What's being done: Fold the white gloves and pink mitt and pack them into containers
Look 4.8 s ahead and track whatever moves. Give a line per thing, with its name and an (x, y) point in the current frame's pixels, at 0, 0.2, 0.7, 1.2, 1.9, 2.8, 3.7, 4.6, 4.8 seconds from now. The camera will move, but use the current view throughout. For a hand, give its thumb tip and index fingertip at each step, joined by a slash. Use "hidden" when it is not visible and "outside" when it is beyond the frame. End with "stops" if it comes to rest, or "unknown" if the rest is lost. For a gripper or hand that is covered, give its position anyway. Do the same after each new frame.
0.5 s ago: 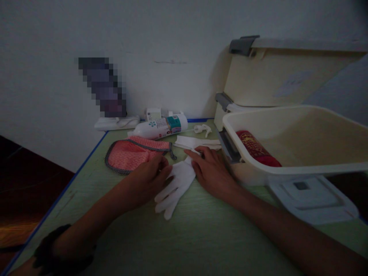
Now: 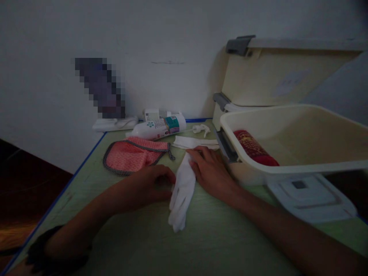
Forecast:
white glove: (183, 186) (183, 188) (182, 182) (181, 187) (180, 188) (182, 190) (185, 187) (182, 193) (181, 205)
left hand: (175, 193)/(174, 187) (174, 185)/(174, 185) (179, 196)/(182, 180) (172, 187)/(176, 182) (171, 189)/(170, 197) (170, 216)/(166, 219) (181, 205)/(191, 198) (176, 184)/(181, 175) (177, 181)/(178, 178)
right hand: (193, 162)/(187, 151) (187, 172)/(183, 167) (192, 216)/(184, 220) (190, 195)/(182, 192) (190, 195)/(187, 192) (192, 187)/(189, 188) (193, 168)/(184, 160) (190, 168)/(189, 160) (190, 168)/(189, 167)

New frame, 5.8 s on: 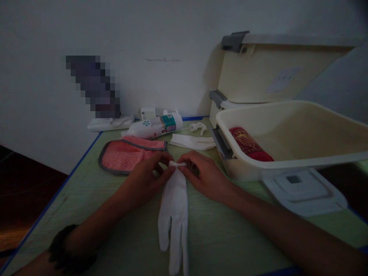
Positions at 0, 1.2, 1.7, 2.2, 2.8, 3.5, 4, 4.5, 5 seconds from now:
white glove: (174, 205) (177, 188) (178, 179) (175, 176) (182, 176) (177, 177) (177, 178) (174, 178) (177, 175)
left hand: (175, 168)/(174, 163) (175, 168)/(176, 171) (174, 165)/(176, 161) (171, 163)/(173, 158) (174, 165)/(173, 161) (171, 166)/(169, 162) (171, 164)/(168, 161) (173, 161)/(171, 163) (173, 166)/(172, 162)
right hand: (182, 168)/(177, 165) (180, 166)/(179, 164) (180, 169)/(178, 164) (180, 165)/(178, 159) (184, 159)/(183, 157) (184, 165)/(183, 158) (186, 163)/(183, 161) (181, 166)/(181, 161) (185, 167)/(183, 161)

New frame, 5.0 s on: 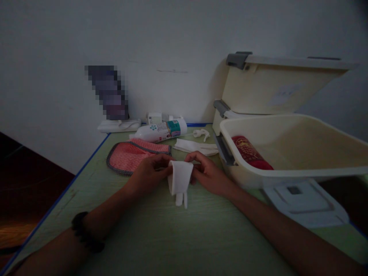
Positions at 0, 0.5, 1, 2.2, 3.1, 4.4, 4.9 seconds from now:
white glove: (181, 179) (177, 175) (175, 175) (183, 173) stops
left hand: (177, 170)/(176, 165) (169, 153)/(173, 165) (172, 157)/(174, 166) (169, 183)/(163, 186) (171, 180)/(170, 170) (174, 186)/(177, 176) (174, 192)/(177, 176)
right hand: (188, 171)/(186, 165) (186, 170)/(186, 162) (186, 173)/(178, 167) (193, 158)/(194, 153) stops

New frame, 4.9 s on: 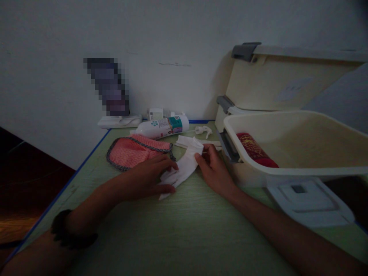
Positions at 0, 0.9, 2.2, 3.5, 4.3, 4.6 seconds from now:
white glove: (183, 169) (184, 169) (190, 183) (188, 182) (184, 182) (183, 182)
left hand: (176, 189)/(178, 173) (171, 208)/(178, 174) (182, 170)/(177, 168) (177, 163)/(177, 165) (179, 168)/(178, 168) (178, 168)/(179, 166)
right hand: (196, 155)/(196, 151) (197, 154)/(197, 151) (191, 160)/(194, 160) (187, 166)/(190, 161) (187, 162)/(190, 161) (186, 163)/(189, 159)

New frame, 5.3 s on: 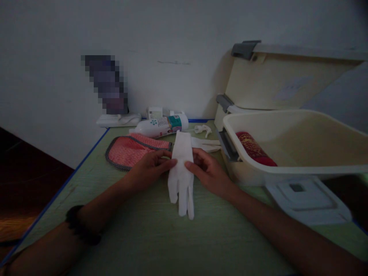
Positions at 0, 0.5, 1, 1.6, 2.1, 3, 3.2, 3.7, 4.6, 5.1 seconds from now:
white glove: (182, 170) (180, 169) (177, 177) (182, 180) (179, 175) (186, 175) (187, 178) (187, 178) (182, 173) (180, 176)
left hand: (178, 162)/(177, 162) (177, 169)/(178, 159) (173, 162)/(174, 157) (170, 165)/(173, 164) (170, 165)/(175, 164) (172, 167)/(179, 165) (174, 173)/(180, 173) (178, 174)/(182, 172) (176, 165)/(178, 159) (173, 163)/(175, 161)
right hand: (186, 164)/(182, 155) (187, 164)/(179, 163) (189, 166)/(178, 158) (194, 164)/(188, 163) (191, 165)/(185, 160) (194, 166)/(182, 165) (194, 168)/(183, 169) (190, 172)/(181, 167) (188, 165)/(187, 154) (191, 167)/(185, 158)

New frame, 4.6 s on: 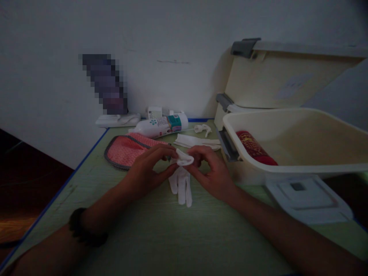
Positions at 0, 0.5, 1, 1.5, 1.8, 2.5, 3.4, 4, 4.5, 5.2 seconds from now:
white glove: (182, 173) (180, 175) (178, 176) (182, 177) (180, 178) (179, 184) (177, 191) (175, 190) (175, 188) (177, 187)
left hand: (176, 165)/(178, 159) (173, 163)/(175, 161) (170, 159)/(174, 157) (177, 166)/(173, 155) (175, 164)/(176, 151) (172, 167)/(178, 168) (172, 174)/(181, 177) (173, 170)/(179, 170) (172, 168)/(178, 170) (176, 173)/(175, 167)
right hand: (188, 165)/(186, 154) (191, 166)/(185, 157) (191, 163)/(191, 156) (191, 163)/(191, 154) (186, 168)/(188, 149) (191, 171)/(185, 171) (190, 201)/(183, 203) (185, 204)/(176, 203) (186, 202)/(175, 203) (185, 175)/(187, 169)

